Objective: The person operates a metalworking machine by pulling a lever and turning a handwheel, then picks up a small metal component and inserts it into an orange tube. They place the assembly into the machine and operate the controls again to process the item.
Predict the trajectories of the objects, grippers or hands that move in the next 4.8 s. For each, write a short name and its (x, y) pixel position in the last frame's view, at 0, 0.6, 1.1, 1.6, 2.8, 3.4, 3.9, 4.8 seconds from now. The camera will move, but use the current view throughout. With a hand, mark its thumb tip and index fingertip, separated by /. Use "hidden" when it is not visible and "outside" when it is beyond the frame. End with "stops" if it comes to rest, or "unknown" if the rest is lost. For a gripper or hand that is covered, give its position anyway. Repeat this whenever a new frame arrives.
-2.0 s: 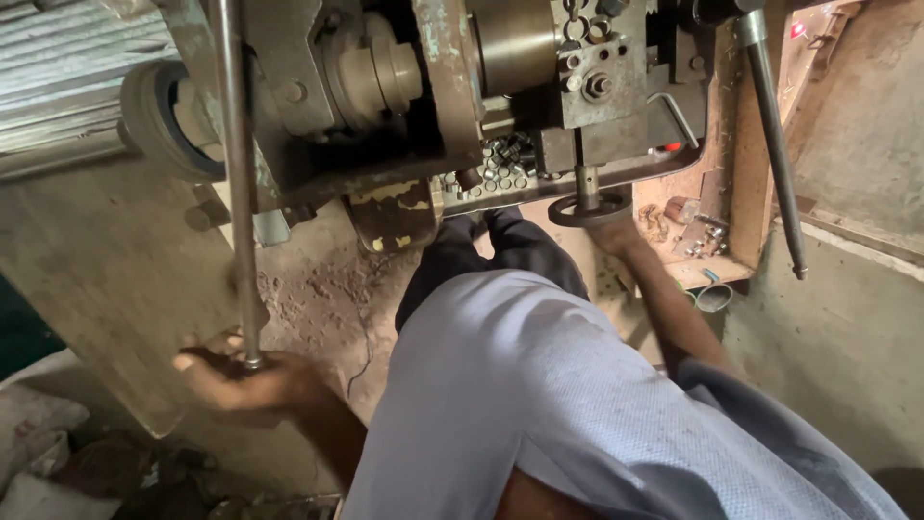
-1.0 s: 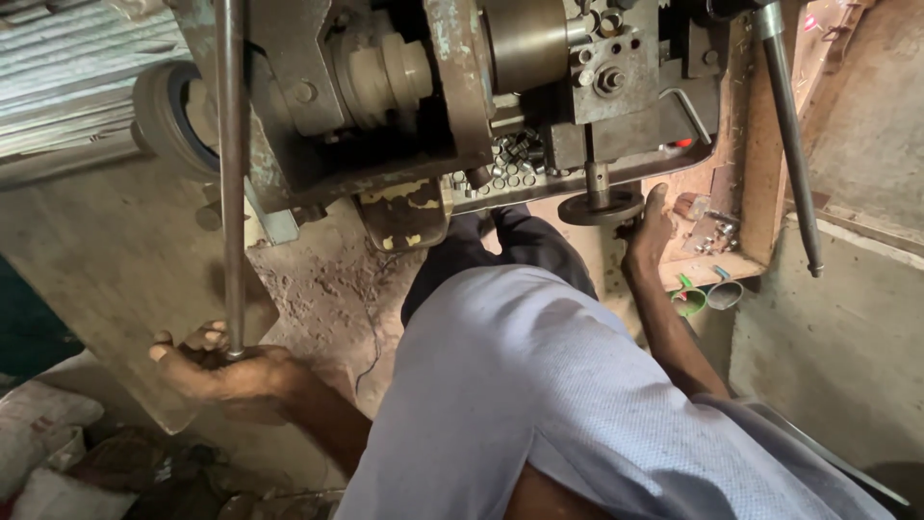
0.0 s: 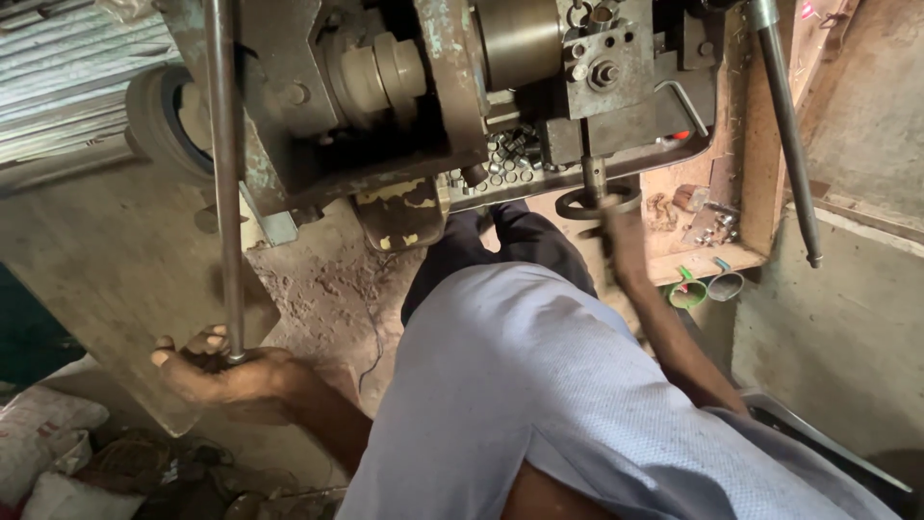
left hand: (201, 362)/(168, 351) (218, 351)/(176, 355) (202, 344)/(159, 356) (248, 371)/(158, 348) (242, 368)/(168, 349) (229, 345)/(192, 360) (207, 343)/(163, 353) (221, 349)/(170, 350)
right hand: (608, 200)/(589, 217) (564, 228)/(567, 235) (592, 232)/(586, 232) (631, 196)/(609, 219) (562, 211)/(563, 207) (573, 219)/(573, 208) (606, 221)/(596, 217) (669, 186)/(629, 220)

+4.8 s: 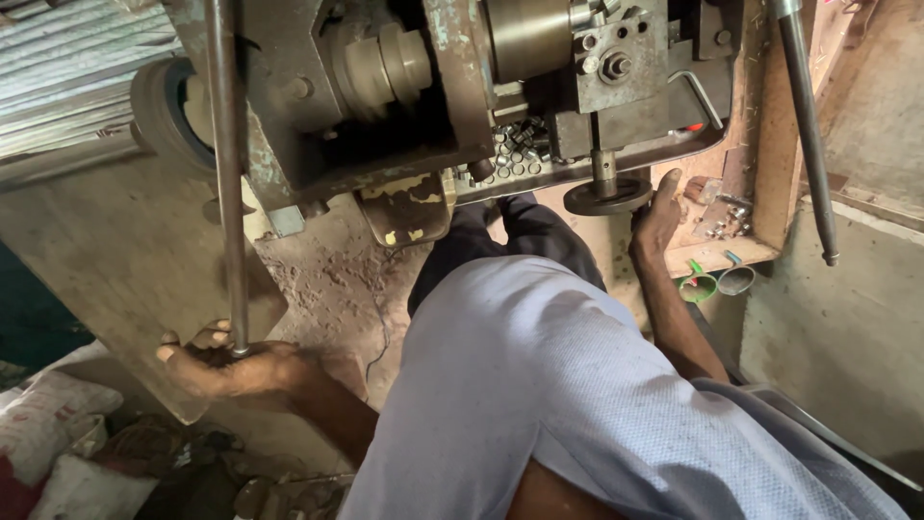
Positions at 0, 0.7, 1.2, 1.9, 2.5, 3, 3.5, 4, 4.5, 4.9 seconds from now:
left hand: (224, 345)/(173, 348) (227, 359)/(172, 349) (177, 359)/(182, 338) (217, 334)/(171, 347) (217, 326)/(174, 346) (219, 330)/(180, 349) (219, 331)/(179, 353) (228, 332)/(179, 357) (219, 325)/(177, 351) (218, 337)/(179, 341)
right hand: (678, 172)/(637, 207) (644, 186)/(619, 217) (600, 218)/(592, 231) (615, 213)/(613, 208) (675, 177)/(634, 190) (685, 172)/(638, 183) (575, 206)/(579, 213) (572, 215)/(575, 223) (600, 221)/(597, 222) (600, 215)/(587, 225)

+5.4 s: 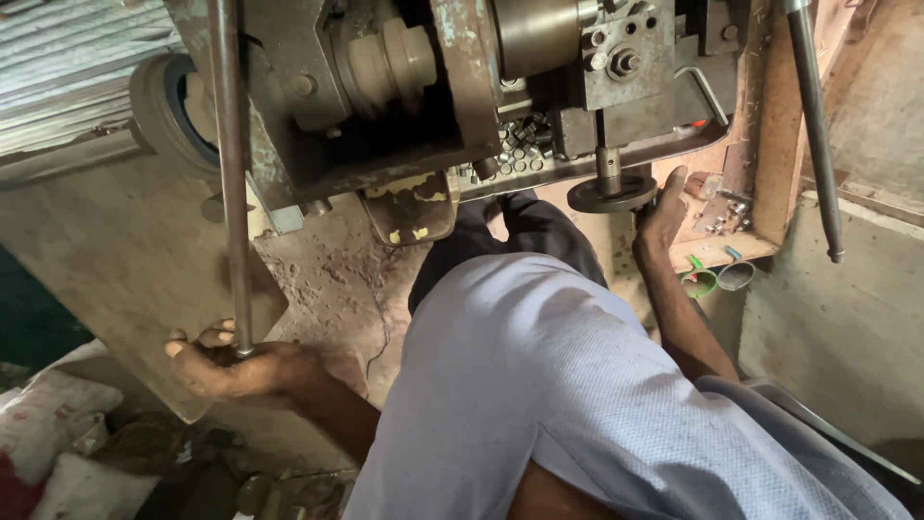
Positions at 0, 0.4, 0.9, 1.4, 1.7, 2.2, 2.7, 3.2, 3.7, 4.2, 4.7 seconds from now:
left hand: (207, 336)/(177, 336) (173, 351)/(183, 326) (192, 342)/(178, 328) (220, 332)/(184, 353) (227, 327)/(170, 354) (218, 333)/(177, 354) (172, 354)/(186, 335) (171, 356)/(196, 336) (184, 341)/(180, 329) (229, 335)/(196, 354) (220, 340)/(178, 348)
right hand: (687, 170)/(652, 200) (682, 165)/(642, 187) (578, 200)/(571, 217) (579, 202)/(573, 214) (574, 211)/(573, 211) (592, 211)/(583, 220) (679, 170)/(640, 199) (676, 164)/(626, 182) (585, 200)/(587, 203) (584, 194)/(591, 198) (621, 201)/(619, 192)

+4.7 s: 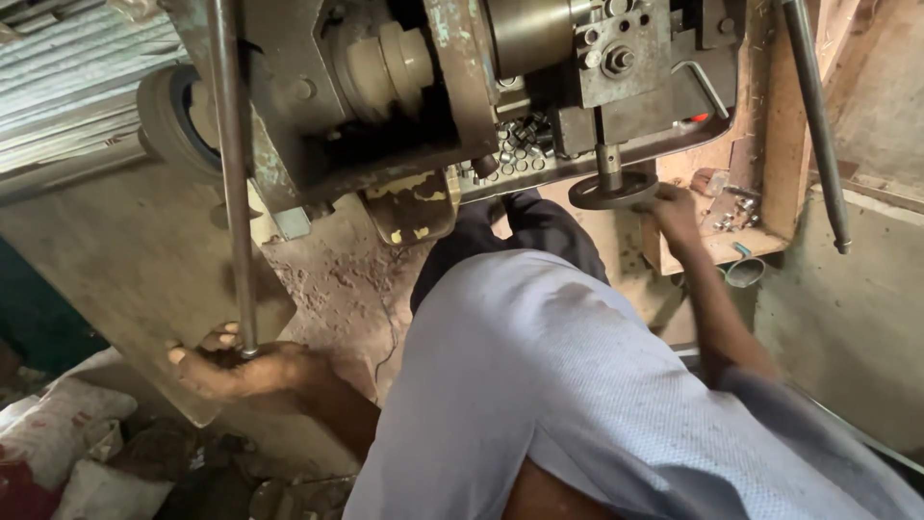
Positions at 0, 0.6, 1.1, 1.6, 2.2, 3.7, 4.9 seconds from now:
long steel lever: (234, 165) (241, 163) (239, 162) (239, 170) (225, 168) (271, 164) (271, 149)
dark metal handwheel: (612, 189) (618, 191) (620, 190) (617, 195) (607, 186) (560, 188) (560, 188)
left hand: (226, 341)/(184, 349) (228, 328)/(186, 344) (232, 362)/(193, 328) (187, 349)/(205, 327) (185, 347)/(197, 328) (349, 290)/(318, 271) (329, 269)/(287, 237)
right hand: (627, 202)/(624, 194) (691, 169)/(651, 192) (694, 164)/(648, 186) (597, 202)/(598, 230) (594, 202)/(590, 204) outside (702, 130)/(668, 141)

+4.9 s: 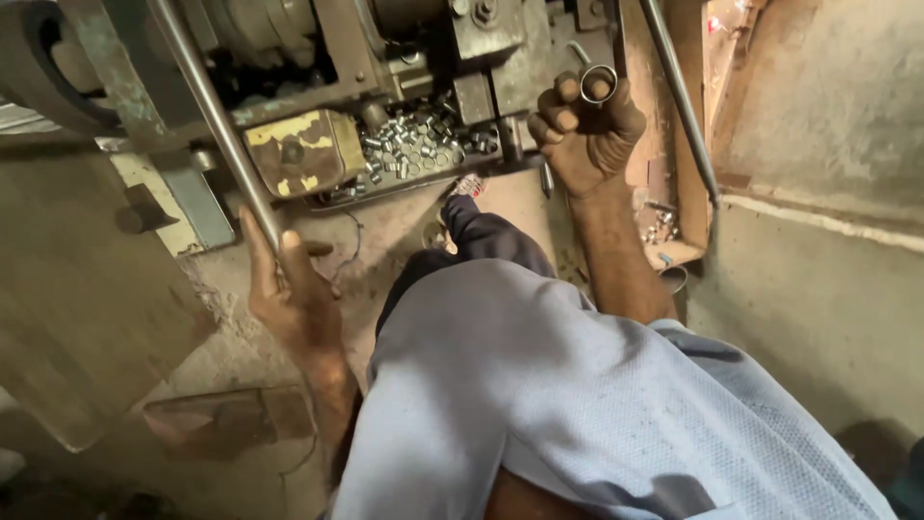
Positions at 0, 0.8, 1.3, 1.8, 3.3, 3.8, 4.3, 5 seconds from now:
long steel lever: (221, 130) (258, 166) outside stops
small metal ring: (598, 84) (537, 254) (469, 267) (469, 235) hidden (462, 162) (450, 152) (482, 91)
left hand: (289, 232)/(242, 204) (292, 174)/(237, 141) (474, 316)/(454, 255) (474, 243)/(474, 221) (462, 153)/(454, 158) (467, 154)/(455, 158) (453, 153)/(449, 146) (485, 91)/(486, 84)
right hand: (629, 80)/(604, 88) (555, 264)/(537, 268) (477, 268)/(469, 268) (490, 236)/(480, 240) unknown

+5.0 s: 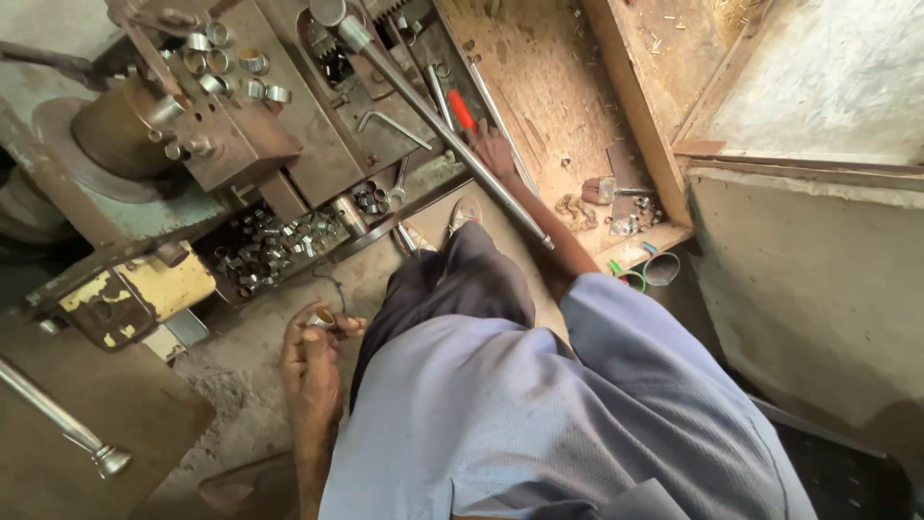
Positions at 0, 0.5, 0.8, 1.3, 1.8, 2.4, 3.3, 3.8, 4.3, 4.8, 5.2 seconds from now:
small metal ring: (321, 318) (416, 157) (359, 193) (274, 247) (198, 294) (163, 332) (116, 346) (205, 288) (246, 288) (227, 279) (233, 280)
orange plastic tube: (461, 111) (488, 141) (497, 149) (512, 161) (526, 173) (227, 297) (182, 305) (220, 289) (254, 285) (235, 276) (245, 280)
left hand: (318, 326)/(329, 300) (433, 188)/(428, 127) (516, 109)/(513, 11) (262, 183)/(220, 62) (204, 319)/(201, 257) (179, 348)/(130, 324) (132, 362)/(97, 332) (178, 351)/(126, 306) (231, 330)/(196, 293) (217, 310)/(191, 275) (232, 313)/(202, 276)
right hand: (473, 143)/(469, 125) (478, 165)/(499, 144) (529, 232)/(549, 215) (529, 235)/(543, 229) (540, 176)/(546, 180) (288, 297)/(263, 265) (236, 306)/(204, 291) (264, 298)/(244, 263) (273, 294)/(265, 261) (268, 295)/(263, 260) (277, 293)/(268, 261)

